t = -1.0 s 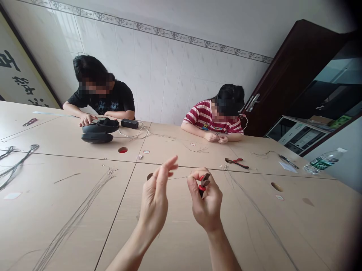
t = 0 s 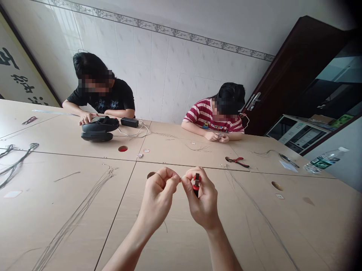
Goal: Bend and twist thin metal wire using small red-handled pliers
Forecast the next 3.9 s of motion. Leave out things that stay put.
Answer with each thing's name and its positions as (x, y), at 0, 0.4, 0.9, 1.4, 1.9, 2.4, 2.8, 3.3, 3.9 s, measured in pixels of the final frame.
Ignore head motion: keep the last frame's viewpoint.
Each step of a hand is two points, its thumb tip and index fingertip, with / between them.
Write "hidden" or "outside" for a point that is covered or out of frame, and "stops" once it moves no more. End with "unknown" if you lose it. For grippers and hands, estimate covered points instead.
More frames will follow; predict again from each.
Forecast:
small red and black pliers: (196, 186) (195, 183) (188, 176) (185, 189) (181, 187) (181, 185) (181, 184) (185, 183) (186, 184)
piece of thin metal wire: (175, 181) (173, 180) (168, 175) (168, 173) (171, 174) (173, 174) (174, 175) (177, 177) (180, 180)
left hand: (176, 175)/(175, 186) (174, 174)/(172, 185) (167, 172)/(165, 180) (168, 171)/(167, 181) (171, 172)/(170, 182) (173, 172)/(173, 183) (172, 173)/(173, 182) (174, 176)/(176, 184) (178, 181)/(164, 192)
right hand: (185, 179)/(187, 187) (183, 179)/(183, 182) (190, 174)/(184, 168) (185, 202)/(178, 182) (183, 200)/(176, 181) (183, 197)/(176, 183) (183, 193)/(177, 189) (184, 189)/(179, 188) (184, 191)/(185, 195)

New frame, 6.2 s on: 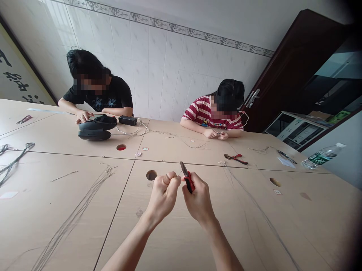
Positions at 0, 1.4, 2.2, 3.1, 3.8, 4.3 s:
small red and black pliers: (187, 178) (185, 180) (197, 182) (195, 186) (193, 184) (199, 183)
piece of thin metal wire: (179, 176) (170, 173) (173, 179) (173, 181) (173, 182) (171, 179)
left hand: (176, 179)/(164, 188) (179, 173)/(178, 181) (182, 178)/(179, 186) (179, 181)/(179, 185) (177, 184)/(178, 188) (166, 166)/(172, 164)
right hand: (187, 187)/(184, 186) (184, 189)/(182, 187) (186, 181)/(188, 186) (185, 182)/(188, 190) (185, 183)/(186, 186) (190, 180)/(193, 186)

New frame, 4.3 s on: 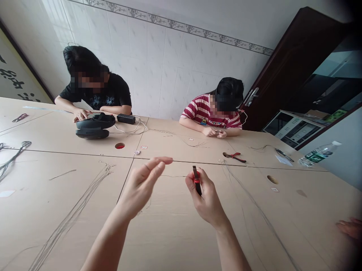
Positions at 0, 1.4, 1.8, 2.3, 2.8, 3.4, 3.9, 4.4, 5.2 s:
small red and black pliers: (197, 181) (205, 184) (202, 187) (201, 188) (207, 181) (203, 188) (202, 191) (203, 187) (201, 190)
piece of thin metal wire: (170, 177) (181, 178) (171, 186) (167, 183) (172, 182) (170, 186) (171, 188) stops
right hand: (188, 178)/(191, 184) (195, 179)/(196, 185) (191, 182)/(194, 189) (190, 184)/(193, 190) (197, 178)/(199, 184) (192, 184)/(195, 191) (190, 185)/(193, 192) (191, 183)/(193, 191) (188, 185)/(191, 194)

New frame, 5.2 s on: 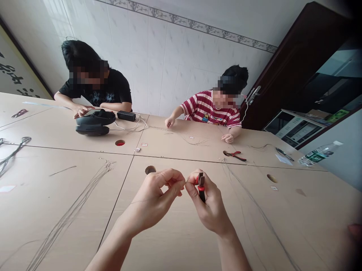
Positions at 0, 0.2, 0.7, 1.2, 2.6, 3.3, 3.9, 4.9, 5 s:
left hand: (184, 182)/(184, 191) (184, 182)/(184, 187) (183, 185)/(185, 179) (182, 183)/(183, 185) (186, 182)/(185, 189) (181, 182)/(182, 190) (179, 185)/(181, 191) (181, 183)/(189, 188) (180, 183)/(189, 189)

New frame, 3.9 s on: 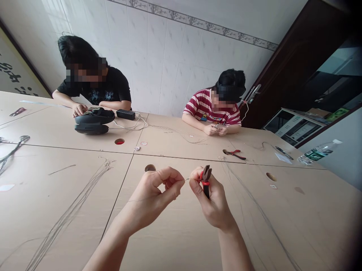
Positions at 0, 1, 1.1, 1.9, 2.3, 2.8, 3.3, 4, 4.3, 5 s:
small red and black pliers: (206, 183) (205, 182) (205, 182) (198, 187) (203, 184) (203, 185) (204, 186) (203, 186) (201, 187) (196, 189)
piece of thin metal wire: (172, 185) (173, 190) (173, 191) (183, 197) (185, 185) (183, 180) (184, 180) (185, 182) (185, 183) (180, 203)
left hand: (178, 184)/(180, 190) (180, 181)/(188, 186) (180, 181)/(189, 187) (183, 179)/(181, 186) (187, 181)/(184, 180) (182, 176)/(181, 181) (183, 177)/(182, 181) (181, 182)/(183, 186) (182, 181)/(183, 187) (180, 184)/(178, 187)

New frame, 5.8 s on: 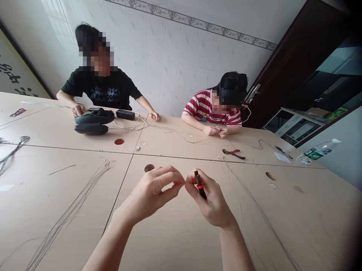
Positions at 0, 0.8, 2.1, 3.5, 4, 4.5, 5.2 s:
small red and black pliers: (200, 185) (191, 189) (197, 188) (196, 183) (194, 184) (190, 178) (185, 156)
piece of thin metal wire: (183, 185) (177, 207) (180, 184) (175, 186) (170, 192) (172, 185) (170, 159)
right hand: (188, 182)/(193, 191) (190, 187)/(186, 189) (189, 184)/(190, 190) (190, 180)/(190, 185) (187, 181)/(188, 187) (184, 177)/(186, 183) (179, 156)/(180, 160)

